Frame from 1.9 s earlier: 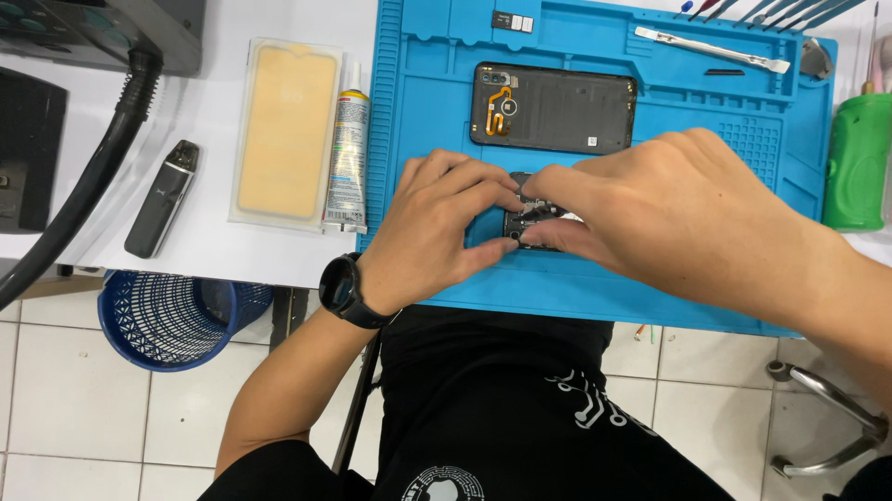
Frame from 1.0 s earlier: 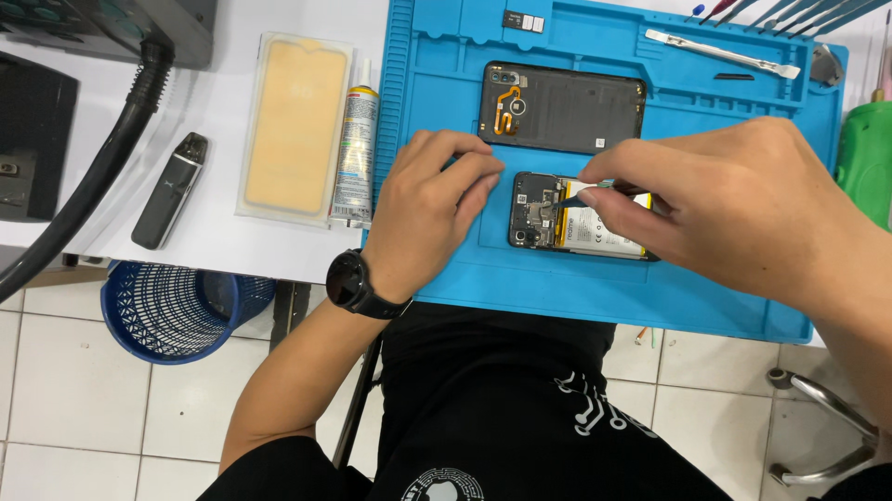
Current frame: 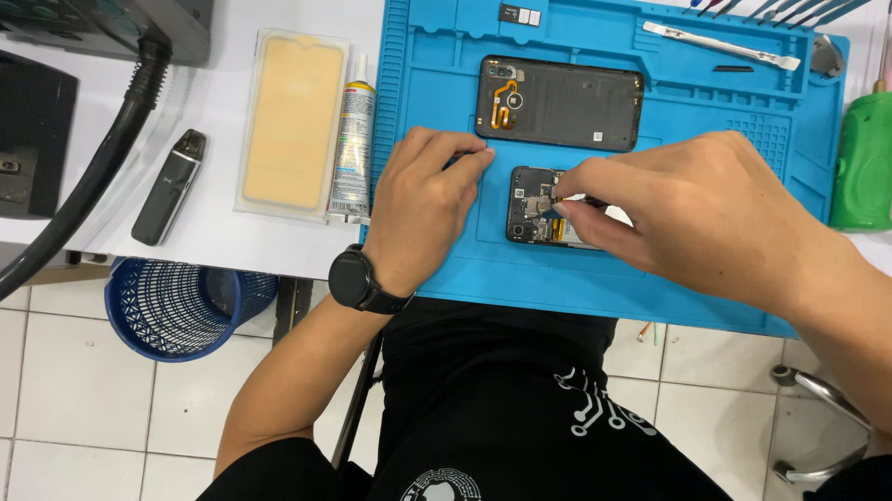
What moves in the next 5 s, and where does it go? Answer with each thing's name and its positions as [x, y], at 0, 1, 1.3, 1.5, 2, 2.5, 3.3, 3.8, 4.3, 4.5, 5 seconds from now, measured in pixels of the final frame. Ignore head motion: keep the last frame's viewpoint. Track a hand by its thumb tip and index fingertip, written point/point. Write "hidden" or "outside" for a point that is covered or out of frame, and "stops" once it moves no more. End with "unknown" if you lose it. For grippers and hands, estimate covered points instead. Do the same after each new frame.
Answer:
silver precision screwdriver: [583, 203] [538, 196] hidden hidden hidden hidden [565, 206] stops
left hand: [465, 170]/[489, 151] [499, 199]/[521, 189] [505, 214]/[528, 207] [502, 213]/[529, 206] [506, 215]/[527, 211] [508, 220]/[533, 209] [501, 209]/[537, 194] [503, 208]/[528, 195] [501, 207]/[527, 198] [507, 211]/[524, 197] [510, 215]/[524, 195]
right hand: [575, 204]/[577, 201] [533, 213]/[574, 196] [545, 209]/[564, 195] [546, 206]/[566, 196] [542, 208]/[567, 200] [529, 217]/[578, 209] [573, 234]/[597, 207] [549, 228]/[598, 212] [573, 220]/[582, 217] [544, 236]/[574, 206] [584, 220]/[592, 205]

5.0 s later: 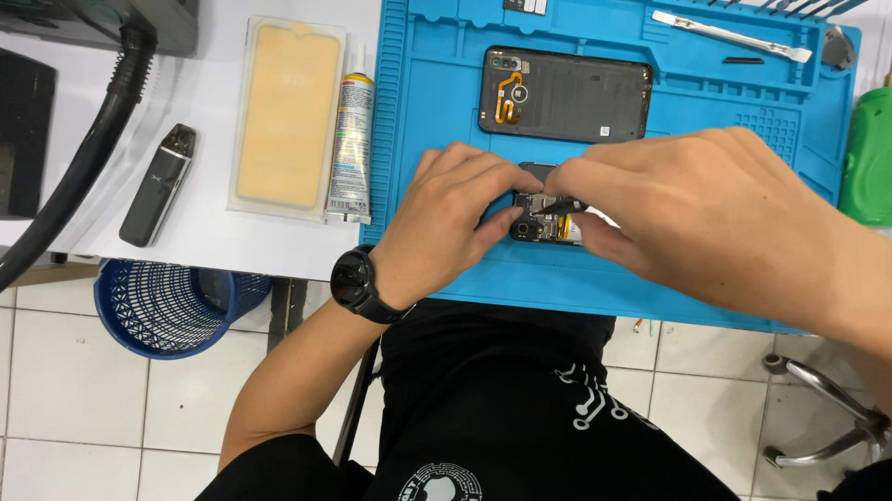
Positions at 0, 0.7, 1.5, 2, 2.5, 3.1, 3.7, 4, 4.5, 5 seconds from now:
silver precision screwdriver: [569, 205] [588, 193] hidden hidden hidden [571, 184] [572, 176] [574, 177] [581, 172] [587, 174]
left hand: [517, 213]/[532, 192] [523, 211]/[513, 206] [476, 154]/[486, 156] [477, 162]/[494, 143] [500, 194]/[539, 180] [505, 192]/[541, 179] [519, 211]/[538, 181] [518, 213]/[535, 181] [521, 209]/[529, 183] [523, 210]/[526, 195]
right hand: [595, 218]/[603, 203] [583, 207]/[597, 199] [542, 197]/[592, 173] [540, 189]/[581, 169] [544, 203]/[586, 174] [553, 218]/[597, 193] [580, 207]/[557, 152] [589, 200]/[559, 163] [586, 192]/[577, 160] [589, 187]/[589, 170]

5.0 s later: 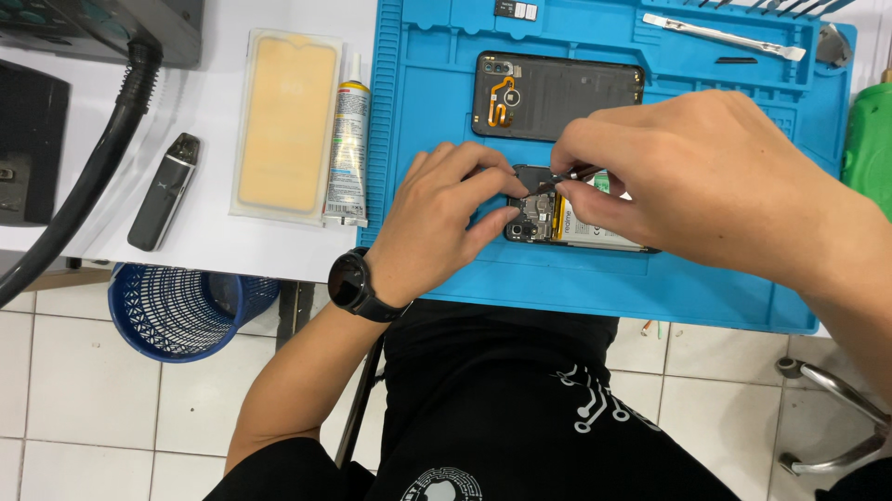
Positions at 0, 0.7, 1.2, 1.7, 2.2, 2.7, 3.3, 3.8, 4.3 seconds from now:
silver precision screwdriver: [576, 174] [572, 174] [555, 175] [558, 179] [572, 179] [752, 176] [752, 183] [763, 151] [707, 107]
left hand: [515, 210]/[517, 195] [513, 210]/[520, 192] [515, 211]/[525, 193] [512, 210]/[519, 193] [513, 206]/[507, 200] [483, 168]/[492, 160] [474, 161]/[486, 144] [483, 154]/[483, 151] [379, 148]/[365, 153]
right hand: [578, 187]/[577, 170] [574, 187]/[577, 170] [548, 188]/[563, 169] [562, 196]/[556, 163] [560, 191]/[568, 173] [760, 175]/[767, 154] [768, 186]/[789, 185] [771, 160]/[787, 155] [708, 122]/[731, 121]

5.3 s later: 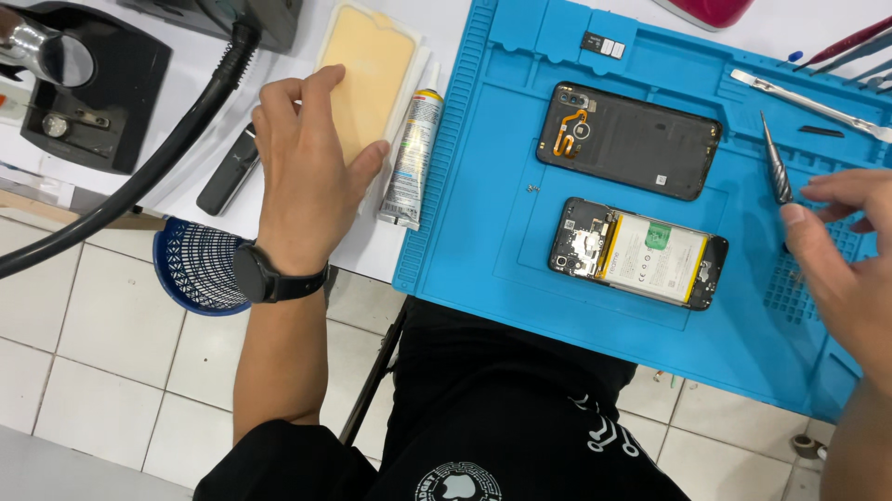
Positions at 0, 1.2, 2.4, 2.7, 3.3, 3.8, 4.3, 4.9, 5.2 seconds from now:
clear plastic case with yellow foam: [355, 95] outside stops
white LOGIN paper sleeve: hidden [368, 112] [606, 235] [615, 242] [577, 220] [552, 219] [460, 164] [399, 146] [389, 151]
replacement phone screen: hidden hidden hidden hidden [732, 208] [799, 175] outside [891, 249] [842, 281]
silver and yellow glue tube: [413, 157] [413, 157] [413, 157] [413, 157] [413, 157] [413, 157] [383, 133] [336, 105] [327, 106]
left hand: [375, 151]/[338, 72] [387, 158]/[363, 89] [580, 239]/[641, 193] [609, 262]/[667, 195] [585, 245]/[619, 163] [564, 259]/[588, 158] [486, 205]/[453, 106] [434, 179]/[393, 111] [479, 197]/[445, 130]
right hand: [787, 213]/[809, 189] [752, 236]/[761, 215] [705, 264]/[715, 238] [718, 260]/[725, 273] [861, 222]/[865, 194] outside outside outside outside

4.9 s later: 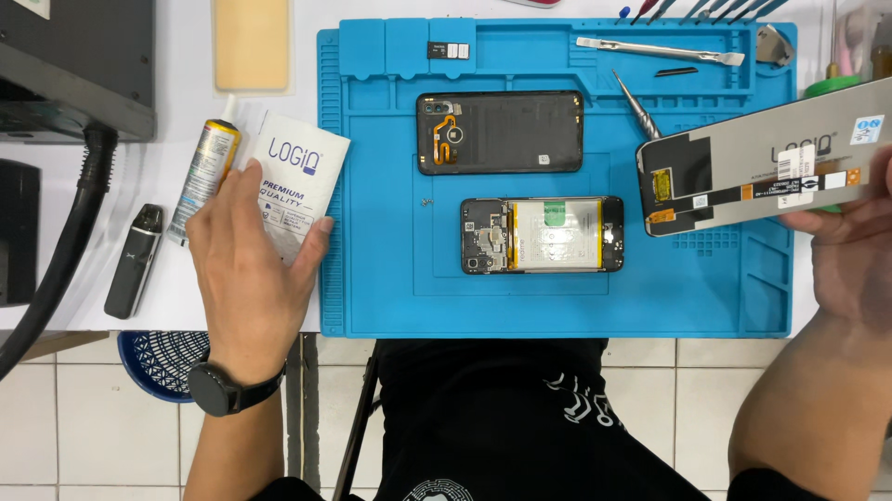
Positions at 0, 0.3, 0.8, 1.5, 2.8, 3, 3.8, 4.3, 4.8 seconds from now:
replacement phone screen: [774, 157] [725, 204] [593, 286] [431, 257] [446, 263] stops
left hand: [320, 221]/[254, 171] [358, 229]/[296, 179] [556, 306]/[562, 280] [411, 266]/[418, 235] [418, 273]/[435, 245] [420, 274]/[437, 244] [415, 273]/[431, 243] [418, 274]/[435, 244] [412, 269]/[429, 238]
right hand: [874, 205]/[879, 156] [847, 188]/[829, 165] [649, 244]/[638, 218] [515, 220]/[517, 211] [514, 219]/[516, 213] [512, 214]/[513, 219] [515, 220]/[516, 211] [515, 221]/[518, 213] [518, 214]/[525, 220]

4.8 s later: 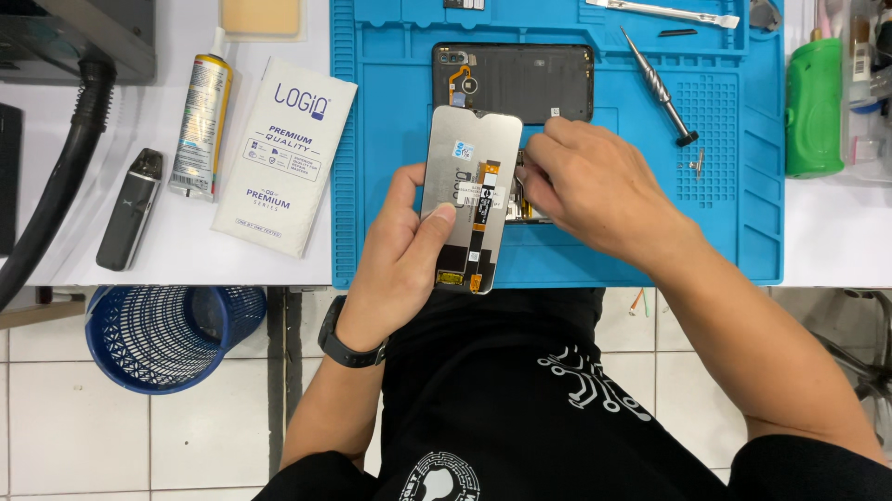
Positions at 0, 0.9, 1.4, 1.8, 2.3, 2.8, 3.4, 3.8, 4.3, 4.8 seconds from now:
replacement phone screen: [468, 199] [469, 200] [470, 200] [469, 200] [466, 202] [461, 202] [462, 200] [464, 198] [454, 190] [345, 160]
left hand: [439, 206]/[454, 178] [444, 211]/[456, 182] [444, 213]/[459, 180] [444, 208]/[459, 176] [440, 214]/[453, 181] [438, 213]/[450, 175] [441, 210]/[455, 174] [438, 215]/[451, 177] [426, 199]/[434, 165] [332, 180]/[328, 140]
right hand: [532, 168]/[539, 175] [536, 168]/[546, 180] [535, 166]/[541, 179] [534, 164]/[534, 176] [542, 178]/[549, 183] [541, 169]/[541, 179] [535, 178]/[521, 176] [543, 183]/[527, 182] [562, 198]/[552, 178] [547, 237]/[560, 188]

